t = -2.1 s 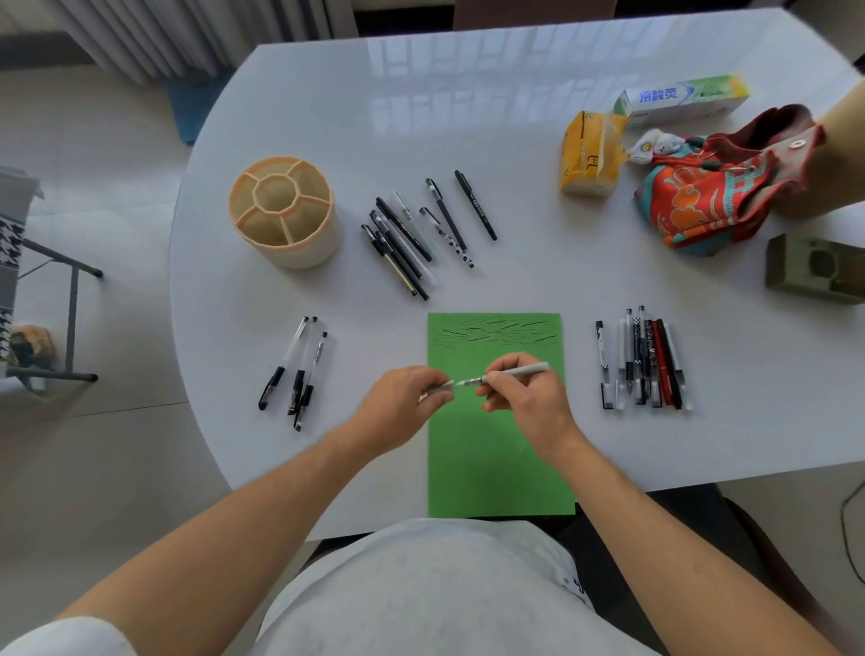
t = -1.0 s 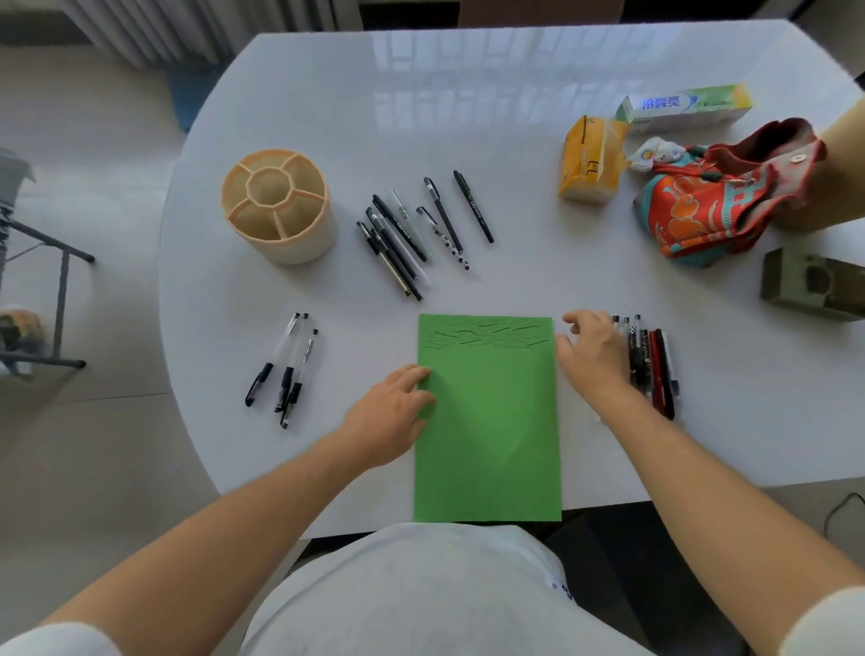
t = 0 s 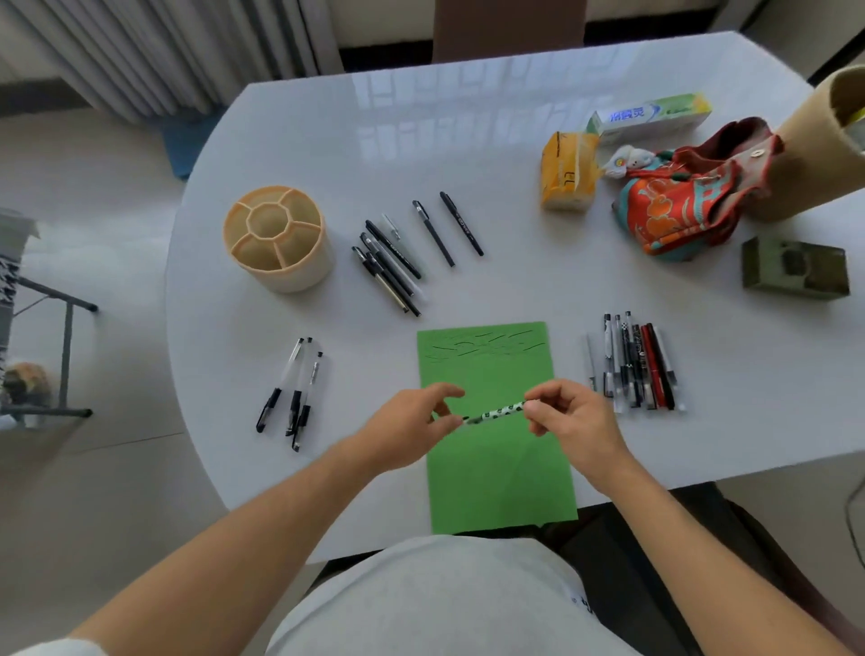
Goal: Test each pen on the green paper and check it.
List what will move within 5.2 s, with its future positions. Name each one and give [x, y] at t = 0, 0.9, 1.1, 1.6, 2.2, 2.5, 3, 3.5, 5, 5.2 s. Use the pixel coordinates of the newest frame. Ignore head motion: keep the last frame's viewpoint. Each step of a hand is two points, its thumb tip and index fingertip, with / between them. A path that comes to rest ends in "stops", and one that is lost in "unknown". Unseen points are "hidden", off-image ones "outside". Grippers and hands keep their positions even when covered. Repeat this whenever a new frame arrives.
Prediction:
black-and-white spotted pen: [489, 414] [549, 350] [512, 337] [476, 333] [520, 379] [507, 391] [553, 363] hidden [592, 368] [592, 368]
black gel pen with clear cap: [434, 233] [434, 233] [434, 233] [434, 233] [434, 233] [434, 233] [434, 233] [434, 233] [511, 404] [515, 389]
left hand: [461, 416]/[464, 390] [421, 403]/[405, 422] [430, 401]/[424, 406] [443, 410]/[440, 403] [454, 401]/[449, 399] [464, 405]/[453, 416] [482, 405]/[478, 382] [433, 412]/[443, 400] [472, 420]/[468, 425] [479, 403]/[468, 410]
right hand: [528, 409]/[527, 404] [527, 350]/[518, 358] [494, 340]/[488, 341] [462, 332]/[459, 330] [503, 382]/[503, 381] [492, 396]/[489, 396] [549, 360]/[544, 365] [558, 323]/[559, 315] [513, 401]/[504, 400] [507, 385]/[499, 394]

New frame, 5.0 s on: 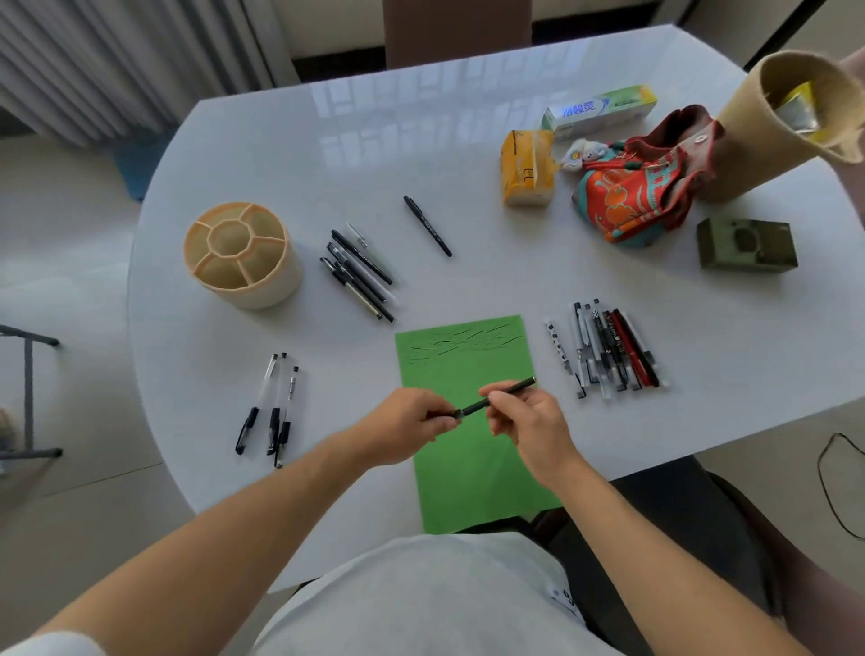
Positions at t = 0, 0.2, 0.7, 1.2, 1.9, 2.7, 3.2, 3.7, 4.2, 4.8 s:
black gel pen with clear cap: [489, 400] [493, 384] [559, 318] [569, 322] [538, 367] [556, 338] [552, 349] stops
black marker pen with white lettering: [428, 226] [428, 226] [428, 226] [428, 226] [428, 226] [428, 226] [428, 226] [443, 260] [481, 397] [565, 350]
left hand: [453, 420]/[450, 425] [458, 402]/[449, 410] [460, 399]/[457, 394] [453, 402]/[448, 403] [463, 394]/[458, 398] [421, 420]/[426, 398] [417, 425]/[424, 405] [419, 423]/[424, 406] [452, 408]/[460, 397] [414, 397]/[411, 391]
right hand: [492, 397]/[483, 397] [484, 381]/[477, 392] [541, 323]/[534, 320] [546, 334]/[535, 343] [506, 377]/[502, 379] [554, 357]/[554, 346] [457, 260]/[461, 249] [474, 276]/[471, 274] [521, 390]/[512, 384] [563, 345]/[557, 352]

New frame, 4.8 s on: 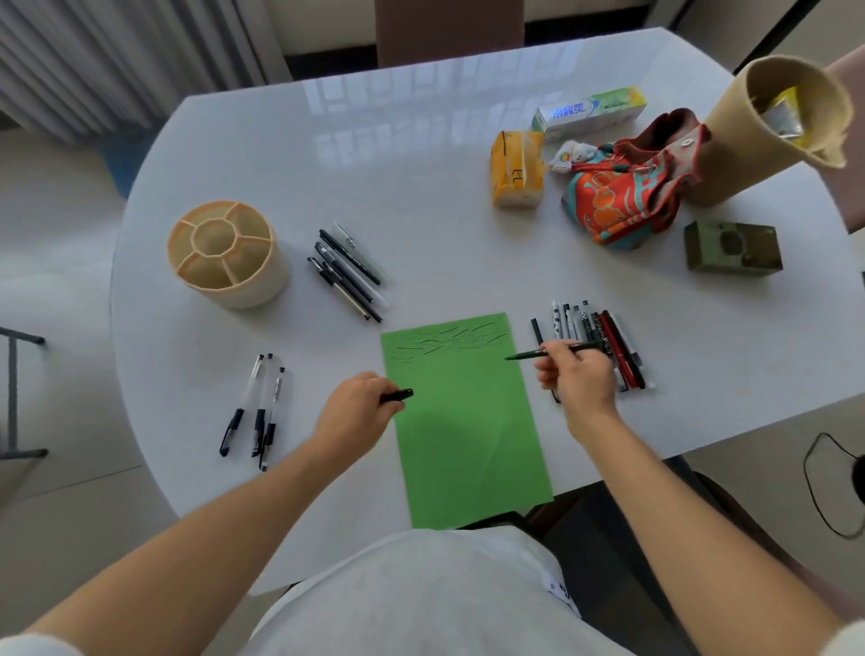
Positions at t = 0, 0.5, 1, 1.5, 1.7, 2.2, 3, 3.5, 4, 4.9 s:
black marker pen with white lettering: [551, 352] [524, 325] [551, 339] [486, 389] [468, 399] [518, 359] stops
black gel pen with clear cap: [351, 292] [351, 292] [351, 292] [351, 292] [351, 292] [351, 292] [351, 292] [413, 322] [472, 409] [467, 330]
left hand: [400, 398]/[398, 392] [417, 421]/[419, 412] [422, 412]/[422, 405] [432, 406]/[431, 397] [435, 407]/[434, 404] [422, 430]/[426, 395] [388, 448]/[399, 421] [391, 416]/[392, 391] [437, 426]/[435, 434] [356, 401]/[354, 402]
right hand: [550, 347]/[544, 354] [517, 328]/[509, 321] [542, 342]/[538, 339] [486, 386]/[481, 386] [470, 392]/[464, 393] [519, 341]/[523, 351] [373, 319]/[385, 310] [458, 330]/[456, 323] [475, 409]/[470, 406] [450, 332]/[445, 337]

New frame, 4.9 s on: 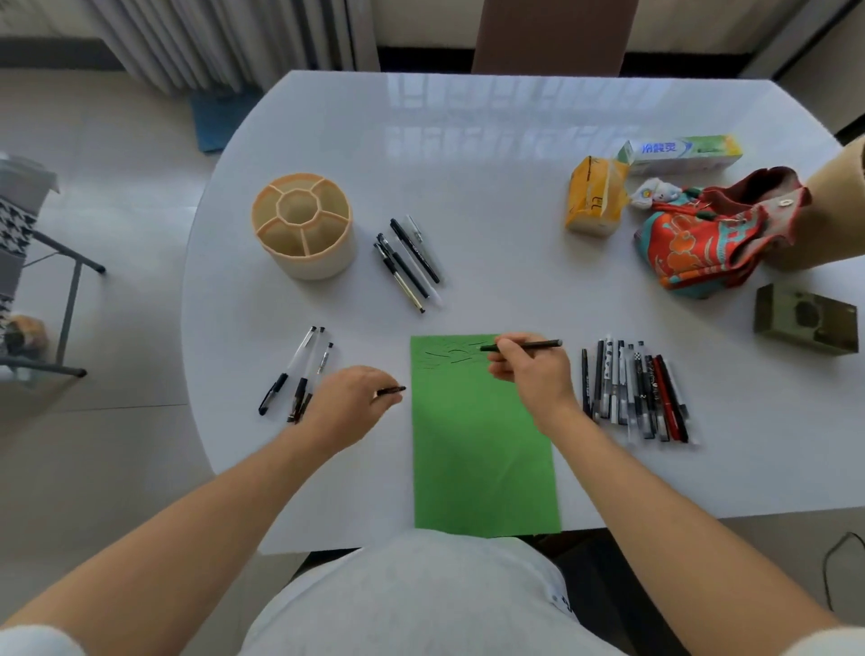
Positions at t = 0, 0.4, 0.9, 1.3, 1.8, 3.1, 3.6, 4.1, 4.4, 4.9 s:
black gel pen with clear cap: [522, 346] [445, 344] [464, 344] [451, 351] [474, 345] [528, 391] [540, 389] [552, 386] [560, 385] [560, 385]
pale yellow pen with black grip: [399, 279] [399, 279] [399, 279] [399, 279] [399, 279] [399, 279] [399, 279] [392, 279] [433, 324] [455, 407]
left hand: [398, 392]/[394, 391] [417, 420]/[416, 415] [420, 418]/[414, 419] [419, 417]/[413, 419] [423, 411]/[418, 409] [462, 425]/[460, 402] [415, 431]/[424, 411] [409, 436]/[419, 415] [401, 380]/[400, 360] [429, 417]/[426, 421]
right hand: [503, 344]/[497, 348] [431, 346]/[425, 345] [452, 344]/[444, 346] [438, 351]/[433, 356] [461, 347]/[459, 347] [518, 384]/[514, 394] [538, 358]/[542, 340] [420, 298]/[425, 299] [470, 343]/[472, 339] [493, 398]/[490, 392]

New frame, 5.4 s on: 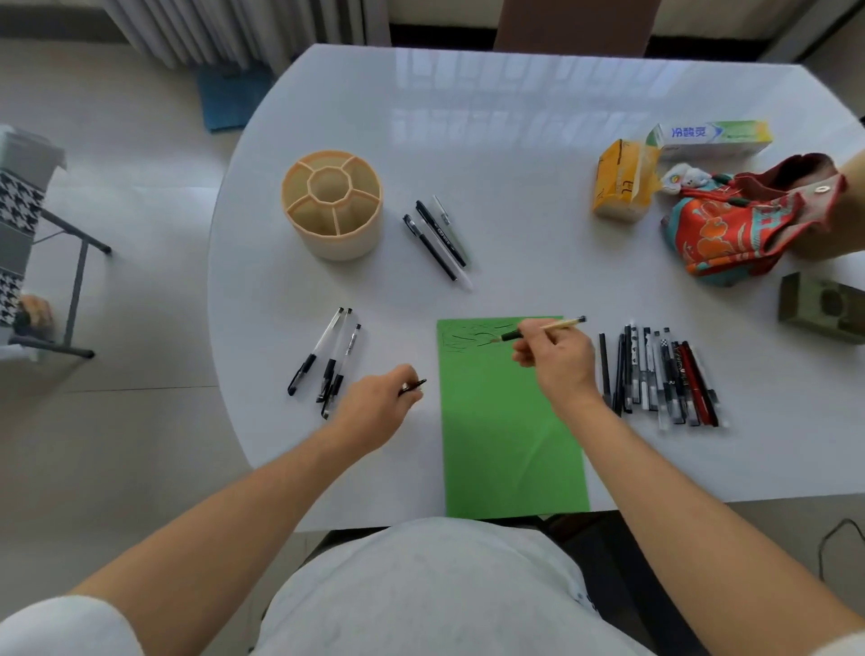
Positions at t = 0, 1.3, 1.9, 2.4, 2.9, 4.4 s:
pale yellow pen with black grip: [543, 329] [490, 374] [368, 358] [348, 372] stops
black gel pen with clear cap: [430, 248] [430, 248] [430, 248] [423, 254] [473, 381] [505, 330]
left hand: [416, 389]/[409, 389] [454, 394]/[447, 396] [356, 392]/[352, 397] [350, 402]/[329, 398] [431, 391]/[435, 394] [456, 387]/[451, 385]
right hand: [528, 323]/[520, 332] [479, 375]/[477, 379] [457, 285]/[457, 288] [451, 284]/[455, 287] [524, 383]/[524, 376] [486, 336]/[478, 331]

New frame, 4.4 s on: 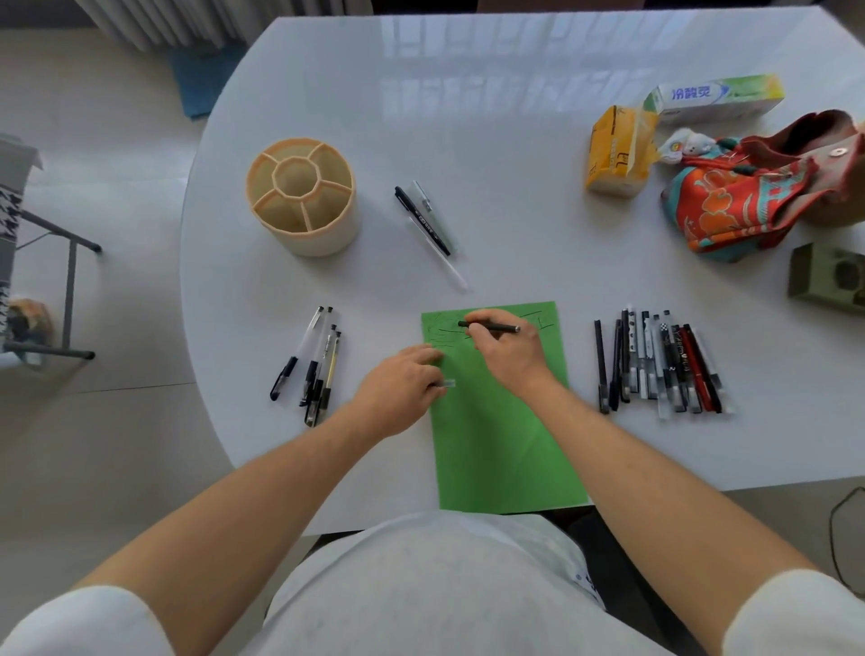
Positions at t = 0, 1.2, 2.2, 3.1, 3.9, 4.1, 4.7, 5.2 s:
black gel pen with clear cap: [489, 326] [515, 364] [599, 362] stops
translucent white pen: [443, 260] [443, 260] [443, 260] [489, 366] [493, 342] [523, 323] [505, 339] [515, 356]
left hand: [443, 384]/[440, 381] [477, 382]/[459, 395] [425, 401]/[435, 378] [476, 379]/[483, 380] [450, 359]/[440, 380] [432, 356]/[435, 381] [449, 385]/[444, 387] [451, 385]/[448, 381]
right hand: [473, 330]/[465, 325] [495, 365]/[494, 371] [470, 272]/[478, 265] [466, 408]/[468, 405] [482, 341]/[475, 353] [521, 320]/[512, 329] [488, 340]/[484, 336] [500, 359]/[494, 359]

